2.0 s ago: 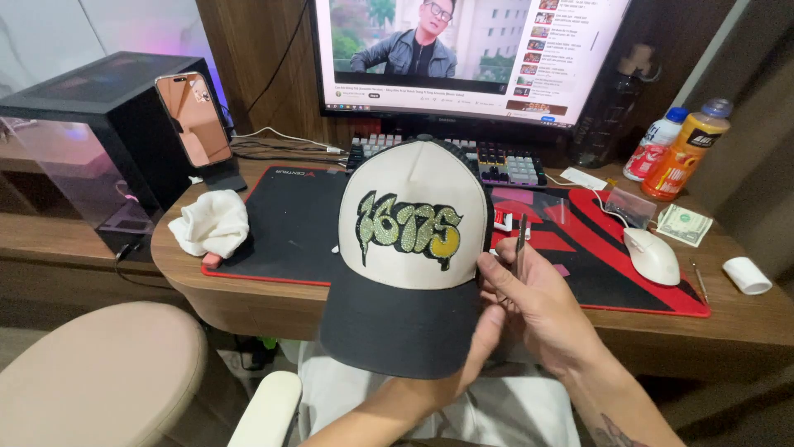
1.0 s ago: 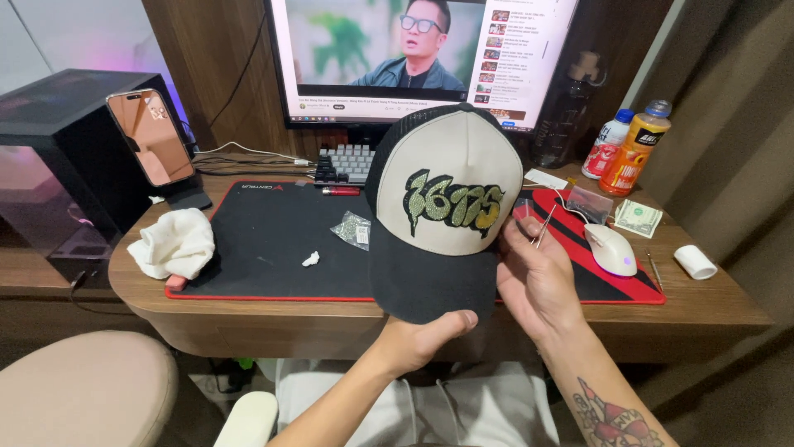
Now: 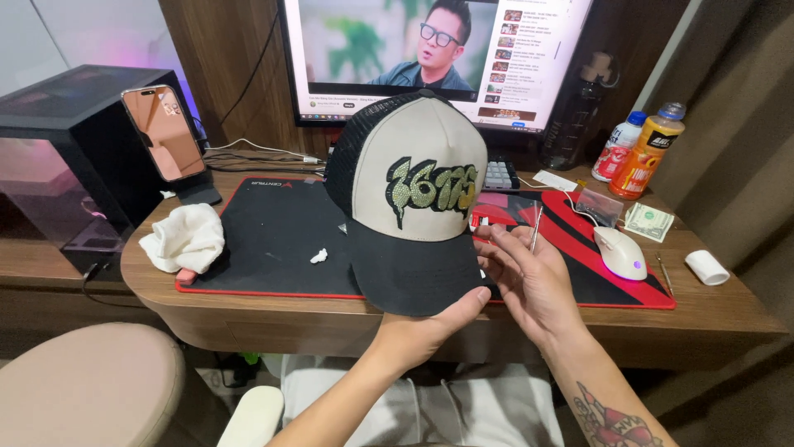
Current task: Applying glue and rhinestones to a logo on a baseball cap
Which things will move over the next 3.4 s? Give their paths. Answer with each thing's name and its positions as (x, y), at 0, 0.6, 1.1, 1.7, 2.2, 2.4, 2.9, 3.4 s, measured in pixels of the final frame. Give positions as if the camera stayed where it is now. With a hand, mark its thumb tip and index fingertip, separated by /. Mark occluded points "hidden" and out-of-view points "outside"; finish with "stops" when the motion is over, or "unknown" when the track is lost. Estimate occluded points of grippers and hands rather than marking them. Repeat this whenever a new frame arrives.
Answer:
black and cream baseball cap: (409, 205) (381, 201) (413, 206) (413, 208) (394, 209) (380, 198) (316, 166) (334, 194)
metal tweezers: (536, 230) (546, 235) (560, 226) (561, 200) (569, 246) (561, 250) (555, 254) (547, 258)
white glue tube: (480, 223) (480, 223) (480, 223) (480, 223) (480, 223) (480, 223) (480, 223) (411, 206)
left hand: (481, 293)/(478, 259) (473, 275)/(439, 248) (410, 250)/(421, 215) (405, 257)/(421, 230) (370, 251)/(385, 214) (343, 235)/(358, 186) (269, 198)/(280, 146) (374, 281)/(369, 228)
right hand: (494, 229)/(511, 240) (529, 216)/(521, 242) (571, 205)/(550, 228) (556, 222)/(553, 236) (570, 269)/(575, 260) (558, 274)/(570, 269) (470, 226)/(476, 213) (423, 218)/(425, 197)

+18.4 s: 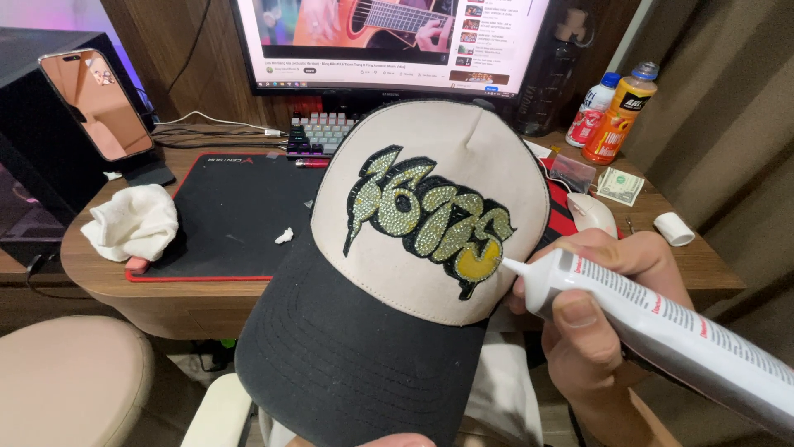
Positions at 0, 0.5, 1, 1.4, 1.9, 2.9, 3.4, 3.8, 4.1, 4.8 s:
black and cream baseball cap: hidden hidden (407, 282) (421, 287) (291, 206) (124, 164) (218, 170) (204, 172) (221, 175) (272, 180)
white glue tube: (658, 325) (655, 328) (674, 289) (687, 272) (616, 239) (368, 167) (411, 190) stops
white rhinestone picker pen with pink end: hidden hidden hidden hidden (475, 243) (475, 243) (475, 243) (479, 243) (475, 170) (459, 201)
right hand: (562, 295)/(560, 285) (566, 294)/(575, 271) (645, 275)/(624, 257) (728, 278)/(664, 246) (572, 175)/(604, 116) (379, 183)/(381, 150) (433, 175)/(442, 168) (478, 233)/(479, 220) (503, 181)/(493, 158) (442, 213)/(438, 215)

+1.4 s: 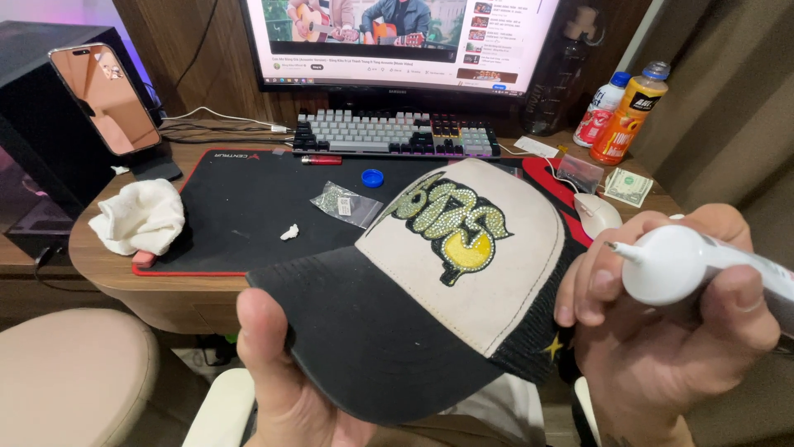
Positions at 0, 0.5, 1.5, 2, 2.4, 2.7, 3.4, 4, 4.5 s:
black and cream baseball cap: (428, 283) (300, 199) (136, 155) (225, 165) (215, 164) (230, 169) (281, 174) (306, 186) (314, 187)
white glue tube: (701, 269) (631, 233) (375, 163) (418, 187) stops
white rhinestone picker pen with pink end: hidden (481, 240) (481, 240) (481, 240) (484, 241) (483, 167) (465, 198) (464, 201) (459, 203)
left hand: (246, 311)/(357, 246) (49, 239)/(185, 113) outside/(43, 63) (223, 281)/(232, 287) (6, 220)/(111, 139) (149, 266)/(196, 178) (119, 204)/(167, 204) (253, 232)/(254, 165) (265, 235)/(267, 169)
right hand: (741, 277)/(675, 245) (581, 172)/(614, 114) (385, 180)/(388, 146) (440, 173)/(449, 165) (484, 232)/(485, 218) (510, 179)/(500, 155) (448, 211)/(444, 212) (440, 215)/(438, 225) (438, 220)/(438, 229)

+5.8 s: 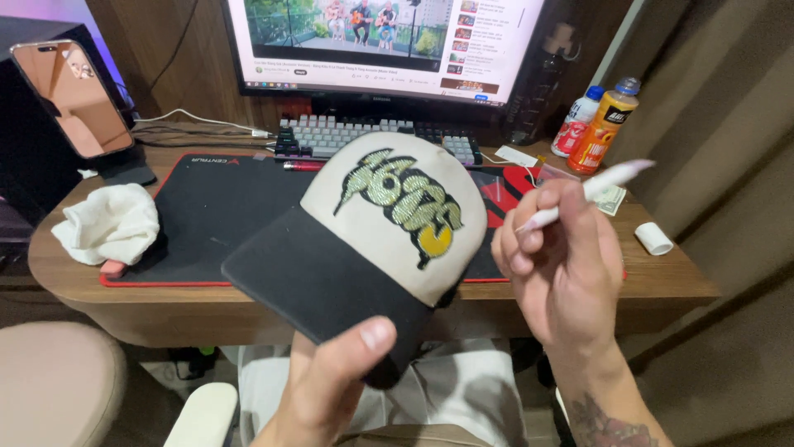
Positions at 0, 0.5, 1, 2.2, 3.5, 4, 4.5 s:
black and cream baseball cap: (370, 246) (384, 272) hidden hidden (306, 219) (311, 223) (315, 227)
white rhinestone picker pen with pink end: (586, 194) (670, 287) (653, 283) (654, 269) (453, 217) (450, 217) (474, 207)
left hand: (378, 334)/(367, 248) (399, 409)/(358, 342) unknown
right hand: (572, 190)/(544, 211) (585, 269)/(565, 266) (578, 264)/(561, 263) (584, 251)/(565, 250) (432, 231)/(432, 245) (432, 235)/(435, 252) (450, 214)/(445, 222)

